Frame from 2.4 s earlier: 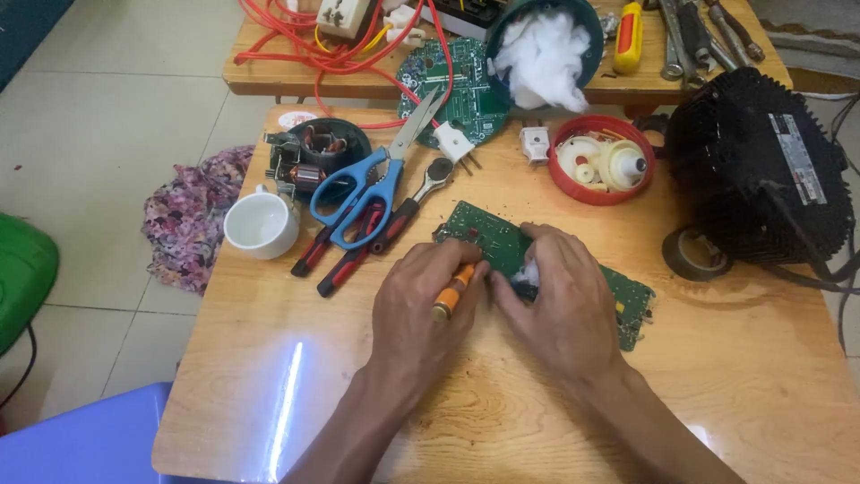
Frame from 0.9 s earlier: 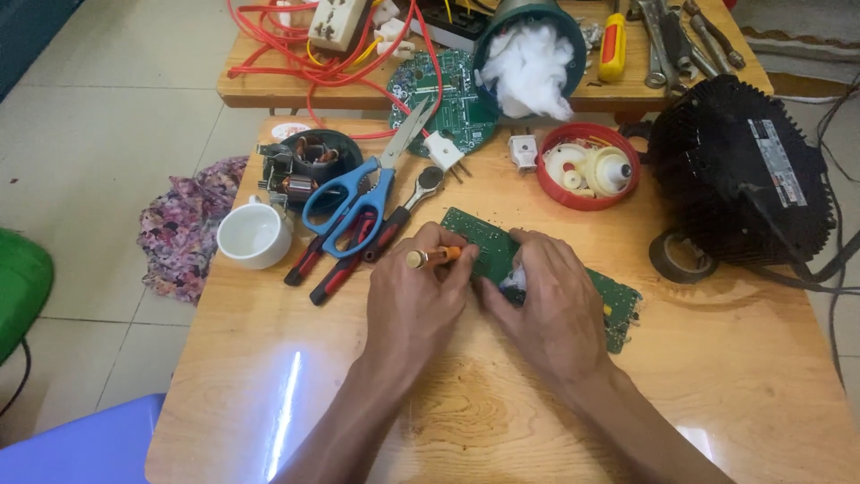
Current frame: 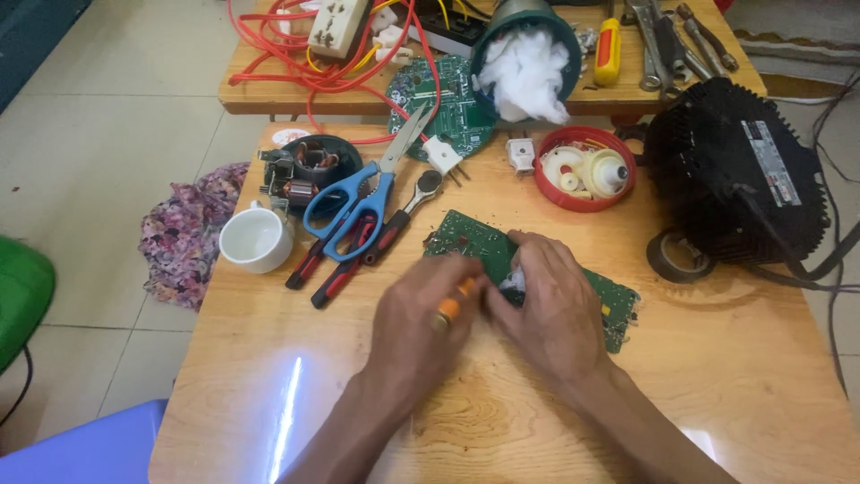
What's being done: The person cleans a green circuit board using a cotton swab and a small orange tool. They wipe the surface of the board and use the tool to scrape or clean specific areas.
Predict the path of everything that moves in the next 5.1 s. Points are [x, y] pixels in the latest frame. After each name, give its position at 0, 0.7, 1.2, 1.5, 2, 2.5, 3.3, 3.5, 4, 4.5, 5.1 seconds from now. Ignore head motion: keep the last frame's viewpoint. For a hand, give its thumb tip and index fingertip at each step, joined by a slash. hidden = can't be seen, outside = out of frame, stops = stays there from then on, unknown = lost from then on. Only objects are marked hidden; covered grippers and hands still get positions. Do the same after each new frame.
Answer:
rectangular green circuit board: [532, 280] [525, 278] [518, 270] [518, 272] [519, 269] [521, 269] [531, 260] [531, 263] stops
orange tester screwdriver: [456, 301] [429, 289] [438, 322] [433, 317] [457, 325] [442, 307] [427, 303] [432, 294] [447, 288] [434, 288] [435, 284]
small cotton wad: [513, 280] [512, 276] [511, 268] [510, 271] [511, 268] [509, 272] [515, 229] [511, 254] [508, 258] stops
left hand: [482, 286]/[484, 276] [465, 279]/[463, 274] [465, 304]/[458, 304] [460, 297]/[459, 302] [474, 299]/[471, 291] [460, 283]/[458, 281] [454, 278]/[447, 279] [458, 278]/[455, 273] [475, 270]/[471, 264] [466, 266]/[464, 264] [464, 265]/[464, 263]
right hand: [489, 291]/[518, 281] [471, 289]/[510, 275] [472, 285]/[511, 267] [468, 293]/[514, 274] [480, 287]/[516, 273] [474, 289]/[514, 272] [489, 231]/[512, 223] [468, 278]/[509, 254] [475, 280]/[510, 255] [472, 283]/[508, 261] [473, 282]/[509, 262]

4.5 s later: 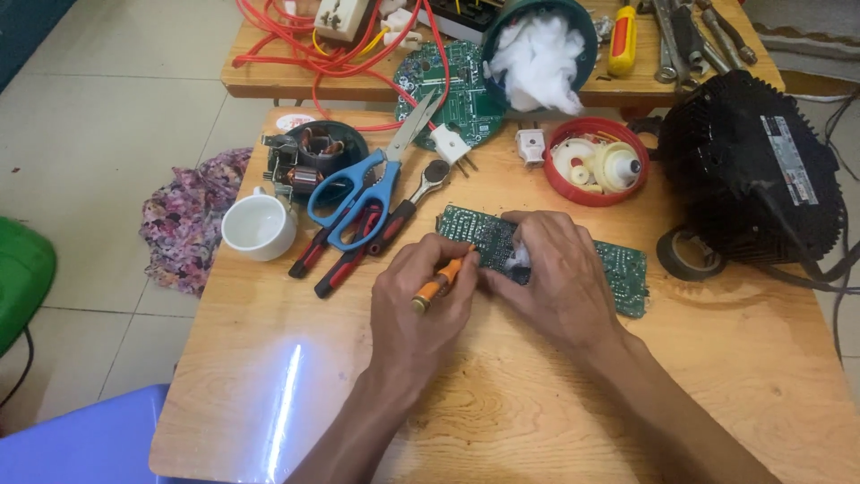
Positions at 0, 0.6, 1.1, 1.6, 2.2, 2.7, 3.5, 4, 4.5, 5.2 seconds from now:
orange tester screwdriver: [441, 281] [442, 277] [426, 247] [426, 256] [443, 269] [454, 283] [459, 275] [451, 270] [450, 274] [444, 268]

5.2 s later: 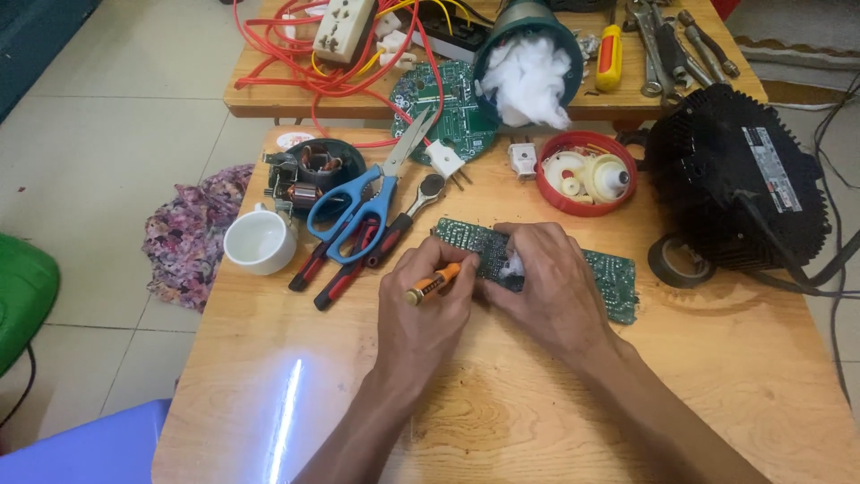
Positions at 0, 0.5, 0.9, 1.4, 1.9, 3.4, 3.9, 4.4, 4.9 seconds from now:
orange tester screwdriver: [438, 280] [445, 279] [454, 285] [450, 286] [450, 289] [449, 274] [442, 275] [451, 279] [408, 292]
left hand: [472, 263]/[469, 269] [479, 262]/[476, 268] [484, 269]/[483, 266] [479, 267]/[475, 264] [479, 270]/[478, 266] [484, 261]/[481, 261] [473, 252]/[472, 259] [479, 263]/[477, 261] [460, 271]/[452, 266]
right hand: [476, 288]/[513, 266] [477, 288]/[513, 264] [480, 287]/[513, 265] [478, 286]/[512, 262] [479, 286]/[513, 261] [485, 284]/[512, 264] [481, 288]/[513, 264] [483, 290]/[513, 265] [471, 304]/[500, 274]

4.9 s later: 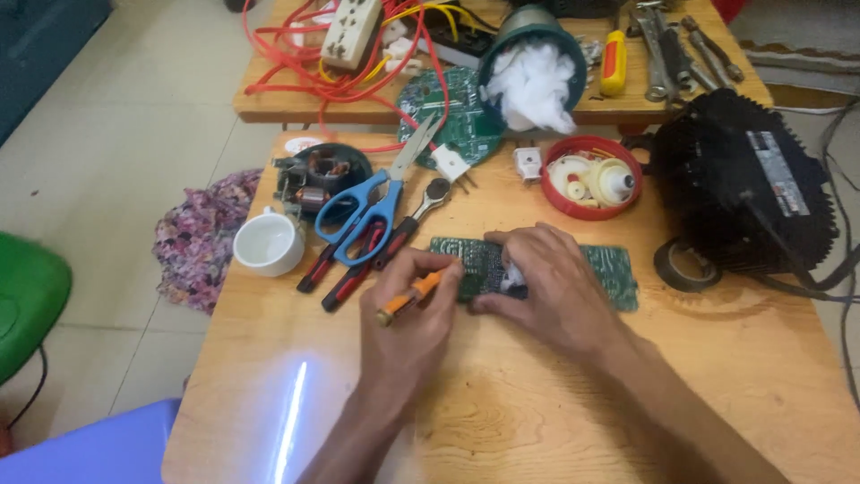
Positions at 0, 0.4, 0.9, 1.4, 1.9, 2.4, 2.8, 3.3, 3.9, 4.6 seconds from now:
rectangular green circuit board: [532, 273] [495, 282] [494, 254] stops
orange tester screwdriver: [415, 293] [383, 310] [398, 328] [416, 314] [416, 300] [422, 307] [438, 304] [413, 305] [425, 295] [415, 278]
small cotton wad: [512, 276] [519, 272] [499, 263] [494, 267] stops
red lid holding plastic gears: [591, 177] [591, 177] [582, 154] stops
white cordless plug adapter: [528, 163] [528, 163] [514, 149] stops
left hand: [466, 273]/[458, 268] [421, 285]/[415, 289] [435, 304]/[426, 312] [451, 292]/[446, 287] [454, 287]/[449, 282] [454, 286]/[444, 296] [466, 282]/[457, 283] [449, 285]/[443, 297] [461, 280]/[456, 282] [457, 270]/[450, 276]
right hand: [477, 306]/[506, 276] [470, 279]/[526, 271] [469, 268]/[504, 262] [469, 261]/[493, 268] [473, 260]/[494, 272] [475, 264]/[496, 271] [477, 267]/[495, 267] [475, 264]/[499, 277] [471, 262]/[492, 274] [472, 265]/[491, 275]

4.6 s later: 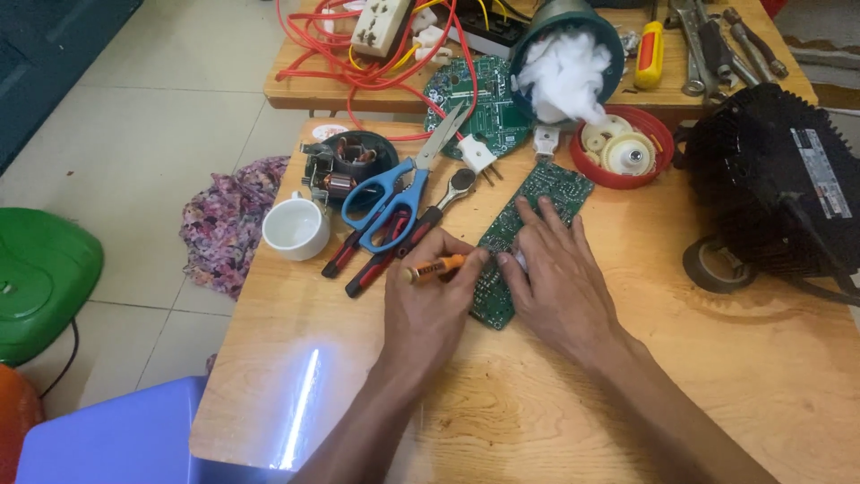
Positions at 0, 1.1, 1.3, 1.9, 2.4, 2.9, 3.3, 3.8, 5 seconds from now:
rectangular green circuit board: [525, 243] [490, 254] [499, 236] [506, 241] stops
orange tester screwdriver: [442, 266] [405, 267] [391, 275] [411, 297] [427, 290] [431, 293] [416, 297] [413, 297] [498, 337]
small cotton wad: [520, 261] [521, 272] [523, 257] [520, 253] [520, 251] [520, 253] [520, 251] [521, 250] [473, 270]
left hand: [485, 260]/[478, 265] [458, 254]/[446, 254] [446, 262]/[436, 260] [454, 279]/[447, 283] [468, 281]/[466, 278] [469, 280]/[460, 286] [457, 277]/[450, 283] [454, 275]/[448, 286] [463, 277]/[472, 267]
right hand: [498, 256]/[517, 267] [482, 301]/[517, 278] [482, 274]/[521, 262] [473, 278]/[523, 262] [471, 277]/[523, 264] [468, 279]/[521, 270] [470, 279]/[525, 269] [471, 280]/[526, 266] [479, 264]/[487, 246]

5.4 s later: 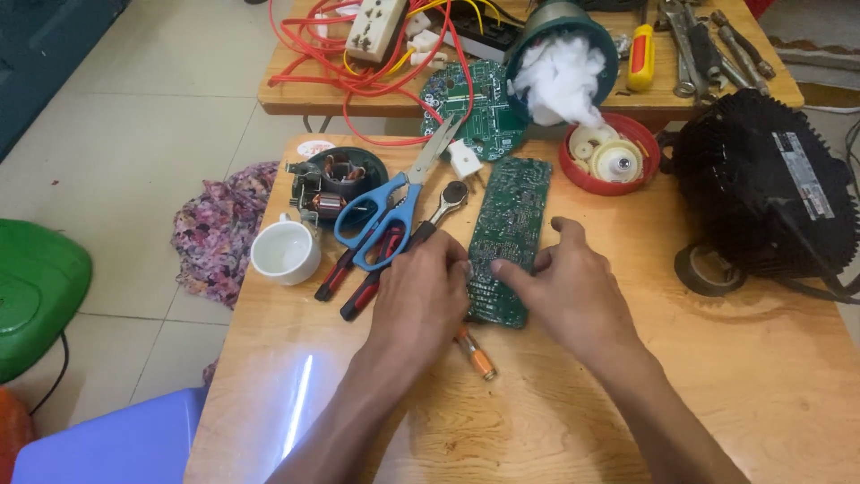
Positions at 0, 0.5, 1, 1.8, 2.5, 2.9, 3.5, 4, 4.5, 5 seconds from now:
rectangular green circuit board: [507, 242] [524, 225] [531, 219] [530, 218] [528, 222] [518, 226] [520, 227] [521, 228] [530, 226] [541, 222]
orange tester screwdriver: [466, 344] [466, 344] [466, 344] [466, 344] [466, 344] [466, 344] [466, 344] [466, 344] [466, 344] [514, 342]
small cotton wad: [480, 274] [488, 273] [491, 263] [481, 264] hidden hidden hidden hidden hidden [466, 254]
left hand: [457, 266]/[462, 266] [493, 277]/[488, 277] [485, 266]/[484, 273] [474, 264]/[478, 270] [493, 272]/[491, 273] [477, 273]/[477, 260] [509, 287]/[511, 284] [501, 276]/[498, 274] [458, 276]/[478, 261] [502, 325]/[495, 320]
right hand: [494, 262]/[559, 223] [528, 238]/[505, 216] [539, 231]/[520, 210] [537, 228]/[521, 205] [534, 235]/[516, 211] [515, 239]/[522, 234] [526, 244]/[524, 228] [528, 246]/[527, 233] [539, 239]/[547, 222] [543, 239]/[560, 228]

